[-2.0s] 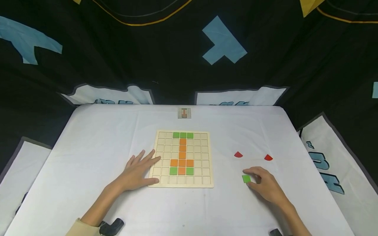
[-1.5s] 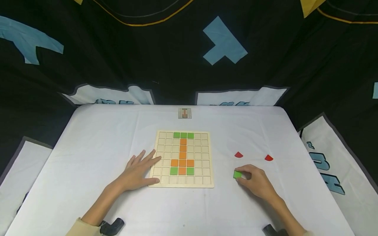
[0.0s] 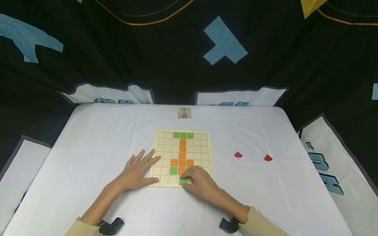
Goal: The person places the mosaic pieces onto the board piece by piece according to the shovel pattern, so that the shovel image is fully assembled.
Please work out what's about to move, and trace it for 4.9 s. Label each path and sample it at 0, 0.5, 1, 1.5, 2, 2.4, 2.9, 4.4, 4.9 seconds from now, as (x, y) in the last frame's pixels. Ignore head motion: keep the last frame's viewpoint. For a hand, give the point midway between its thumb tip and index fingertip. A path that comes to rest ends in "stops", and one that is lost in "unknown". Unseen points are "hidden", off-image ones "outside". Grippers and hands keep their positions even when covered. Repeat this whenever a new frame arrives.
dark red quarter-circle tile: (238, 155) (238, 155) (238, 155) (238, 155) (238, 155) (238, 155) (238, 155) (227, 156) (201, 172)
right hand: (178, 181) (177, 180) (177, 179) (178, 179) (177, 179) (178, 179) (200, 167) (221, 157) (195, 172)

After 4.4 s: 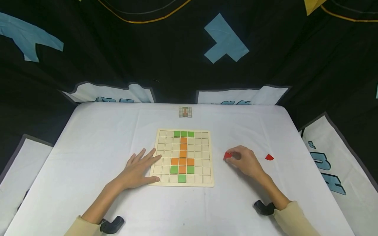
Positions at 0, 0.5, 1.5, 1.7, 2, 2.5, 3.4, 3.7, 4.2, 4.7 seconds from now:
dark red quarter-circle tile: (227, 155) (202, 172) (190, 178) stops
right hand: (222, 157) (196, 172) (187, 177) (186, 177) (185, 176) (185, 178) (228, 160) (255, 156) (261, 158) (257, 159)

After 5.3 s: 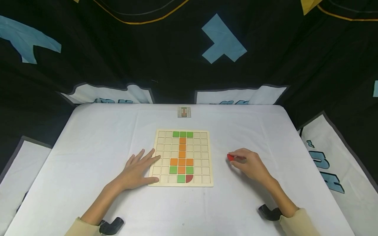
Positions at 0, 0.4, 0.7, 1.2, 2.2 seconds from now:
bright red quarter-circle tile: (230, 158) (207, 161) (193, 166) (178, 175) (173, 179)
right hand: (225, 159) (202, 161) (188, 166) (173, 175) (168, 179)

